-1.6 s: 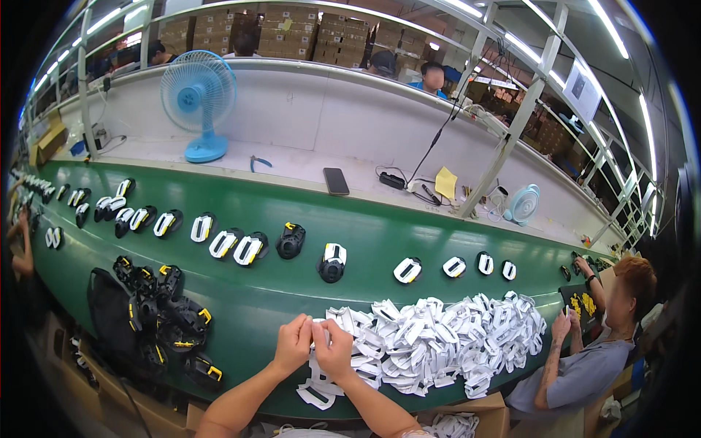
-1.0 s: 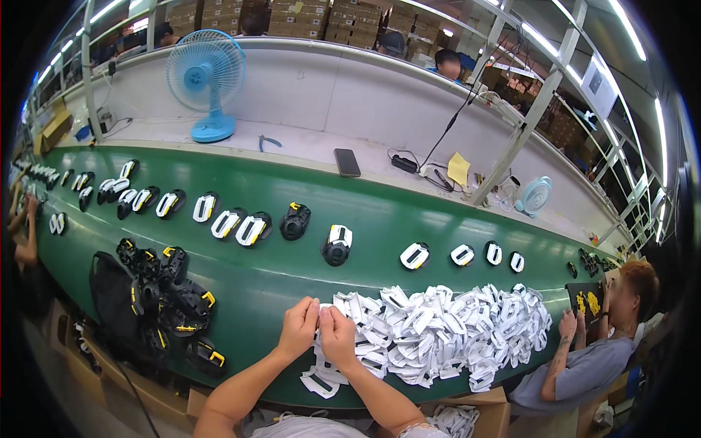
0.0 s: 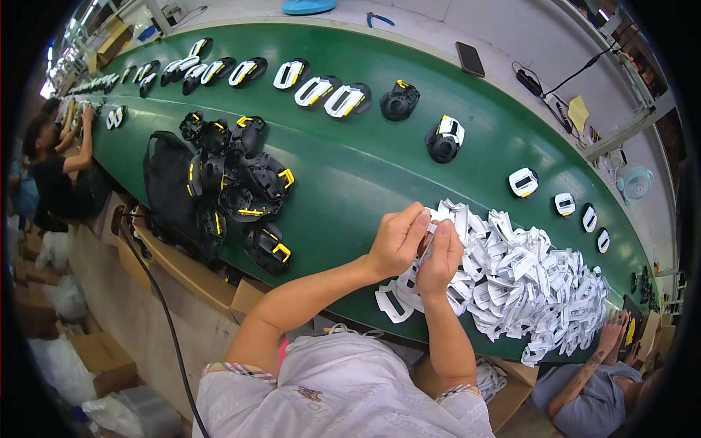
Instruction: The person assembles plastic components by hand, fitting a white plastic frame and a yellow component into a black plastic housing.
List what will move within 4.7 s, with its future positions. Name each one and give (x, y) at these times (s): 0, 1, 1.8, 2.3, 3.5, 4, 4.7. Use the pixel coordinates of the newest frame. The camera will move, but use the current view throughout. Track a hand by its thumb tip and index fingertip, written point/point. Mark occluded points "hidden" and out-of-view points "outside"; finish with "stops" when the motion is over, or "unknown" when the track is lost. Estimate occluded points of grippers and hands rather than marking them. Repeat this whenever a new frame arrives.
white plastic frame: (429, 232) (432, 238) (435, 236) (432, 234) (425, 227) (400, 225) (470, 200)
black housing with yellow insert: (400, 101) (400, 101) (400, 101) (400, 101) (400, 101) (361, 86) (416, 206)
left hand: (427, 215)/(422, 230) (431, 220)/(427, 231) (434, 221)/(430, 232) (435, 218)/(430, 232) (427, 199)/(422, 210) (377, 90)/(348, 77) (413, 199)/(406, 188)
right hand: (448, 225)/(433, 244) (453, 228)/(432, 240) (453, 228)/(436, 245) (449, 229)/(437, 248) (446, 216)/(435, 236) (419, 219)/(416, 217) (477, 215)/(485, 195)

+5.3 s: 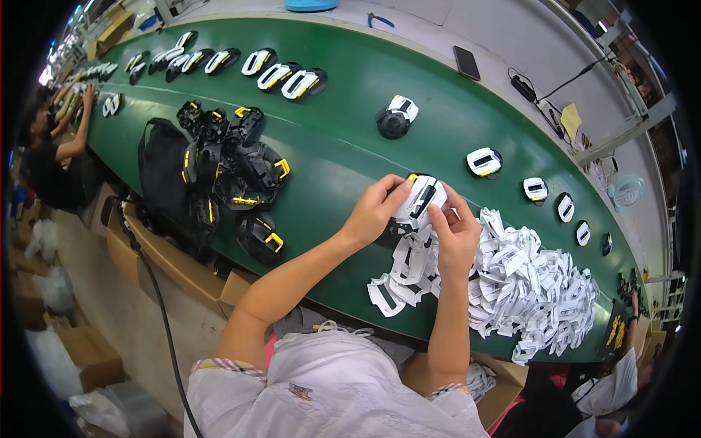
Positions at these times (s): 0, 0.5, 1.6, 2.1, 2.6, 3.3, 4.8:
white plastic frame: (421, 200) (422, 207) (388, 191) (394, 192) (400, 195) (411, 211) hidden
black housing with yellow insert: (412, 208) (409, 208) (402, 205) (403, 205) (407, 204) (411, 202) (417, 221)
left hand: (410, 186)/(415, 193) (422, 209)/(416, 200) (367, 168)/(373, 172) (374, 186)/(376, 169) (389, 204)/(393, 185) (401, 183)/(402, 197) (407, 197)/(396, 219)
right hand: (433, 211)/(442, 187) (434, 212)/(431, 204) (389, 219)/(407, 197) (399, 221)/(404, 199) (398, 220)/(399, 206) (429, 221)/(428, 203) (420, 233)/(422, 211)

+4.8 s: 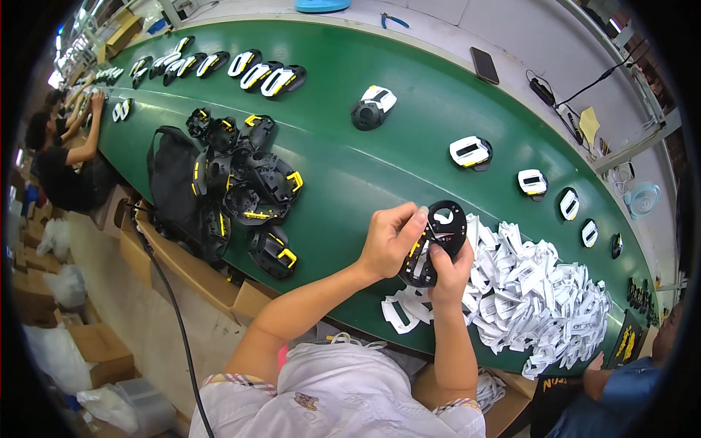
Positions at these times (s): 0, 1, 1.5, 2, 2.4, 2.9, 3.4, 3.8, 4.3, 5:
white plastic frame: hidden hidden hidden (407, 99) (395, 96) (379, 91) stops
black housing with yellow insert: (434, 242) (435, 243) (411, 101) (402, 112) (392, 107) (380, 102) stops
white plastic frame: (399, 313) (399, 313) (399, 313) (399, 313) (399, 313) (399, 313) (399, 313) (399, 313) (399, 313) (396, 289)
left hand: (424, 214)/(412, 235) (423, 220)/(417, 229) (402, 87)/(395, 74) (395, 116)/(406, 98) (429, 106)/(467, 94) (415, 11)/outside (372, 37)/(411, 23) (436, 122)/(454, 105) (434, 218)/(441, 197) (376, 304)/(385, 290)
right hand: (436, 249)/(438, 226) (433, 246)/(438, 226) (448, 225)/(454, 210) (428, 222)/(438, 204) (477, 236)/(522, 216) (552, 342)/(586, 341) (452, 415)/(470, 422) (449, 399)/(459, 408) (512, 386)/(526, 381) (417, 302)/(418, 296)

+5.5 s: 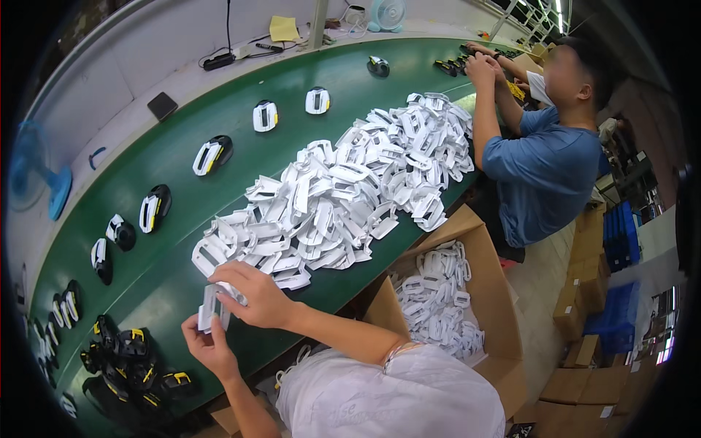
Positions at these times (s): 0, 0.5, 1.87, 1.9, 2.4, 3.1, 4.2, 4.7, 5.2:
white plastic frame: (217, 304) (236, 321) (274, 314) (275, 314) (287, 318) (300, 338) (307, 330) (286, 334) (264, 334)
left hand: (216, 321)/(203, 314) (227, 329)/(217, 317) (271, 308)/(273, 304) (272, 308)/(274, 306) (279, 314)/(279, 310) (292, 331)/(294, 333) (301, 320)/(301, 326) (271, 320)/(277, 328) (249, 322)/(259, 334)
right hand: (226, 298)/(217, 284) (239, 325)/(236, 314) (285, 304)/(280, 291) (286, 303)/(282, 291) (292, 309)/(293, 304) (303, 329)/(302, 326) (309, 322)/(307, 319) (283, 322)/(282, 319) (263, 322)/(267, 330)

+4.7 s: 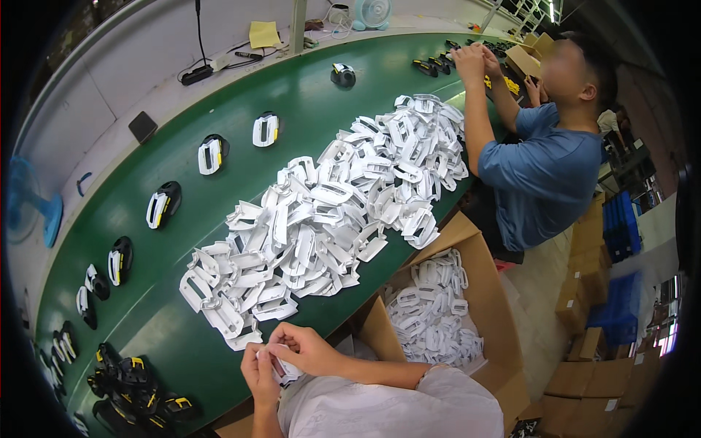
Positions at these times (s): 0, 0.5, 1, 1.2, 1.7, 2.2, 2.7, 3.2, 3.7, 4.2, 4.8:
white plastic frame: (279, 362) (258, 363) (259, 379) (262, 376) (261, 381) (251, 380) (267, 374) (273, 370) (278, 366) (289, 359) (286, 365)
left hand: (264, 350)/(271, 355) (242, 352)/(254, 363) (238, 371)/(251, 380) (240, 363)/(253, 374) (239, 375)/(253, 382) (242, 371)/(256, 382) (254, 383)/(261, 387) (253, 373)/(265, 381) (259, 357)/(275, 365) (275, 357)/(283, 363) (270, 363)/(274, 360)
right hand: (275, 351)/(275, 347) (255, 353)/(261, 360) (253, 374)/(254, 373) (255, 367)/(257, 367) (254, 373)/(256, 374) (255, 386)/(264, 388) (258, 368)/(264, 372) (269, 383)/(272, 385) (276, 347)/(285, 360) (289, 347)/(297, 357) (285, 343)/(294, 354)

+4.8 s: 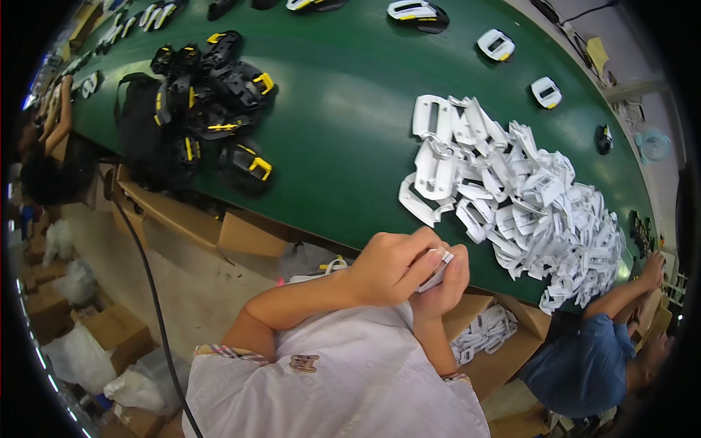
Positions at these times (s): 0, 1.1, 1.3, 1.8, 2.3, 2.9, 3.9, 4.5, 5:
white plastic frame: (436, 269) (424, 240) (446, 244) (421, 234) (431, 256) hidden hidden hidden hidden
black housing with yellow insert: (246, 166) (347, 193) (385, 209) (409, 227) (417, 251) (433, 232) (437, 246) (431, 258) (431, 242)
left hand: (435, 255)/(436, 254) (374, 216)/(347, 168) (377, 198)/(386, 173) (417, 230)/(424, 209) (420, 255)/(421, 230) (428, 223)/(426, 224) (423, 230)/(425, 226) (421, 249)/(419, 237) (416, 227)/(425, 208)
right hand: (462, 257)/(444, 267) (439, 251)/(439, 234) (461, 256)/(466, 232) (432, 242)/(454, 212) (439, 264)/(449, 243) (468, 263)/(479, 222) (438, 250)/(447, 228) (431, 256)/(443, 235) (429, 251)/(436, 233)

